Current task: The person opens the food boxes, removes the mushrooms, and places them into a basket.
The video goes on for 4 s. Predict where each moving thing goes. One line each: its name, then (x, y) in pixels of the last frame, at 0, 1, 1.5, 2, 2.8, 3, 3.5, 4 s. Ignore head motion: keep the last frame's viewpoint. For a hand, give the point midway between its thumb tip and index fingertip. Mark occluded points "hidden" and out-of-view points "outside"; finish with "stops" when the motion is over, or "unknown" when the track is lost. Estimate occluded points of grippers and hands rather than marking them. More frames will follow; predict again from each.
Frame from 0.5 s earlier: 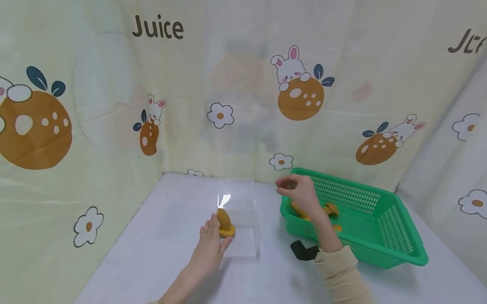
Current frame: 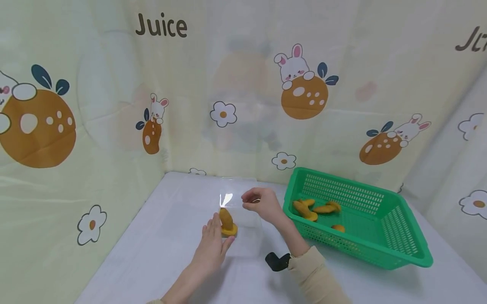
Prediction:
yellow-brown mushroom: (228, 223) (228, 223) (227, 225) (231, 224) (252, 200) (268, 190) (306, 188) hidden
right hand: (250, 200) (239, 214) (235, 217) (240, 215) (265, 191) (280, 183) (315, 181) unknown

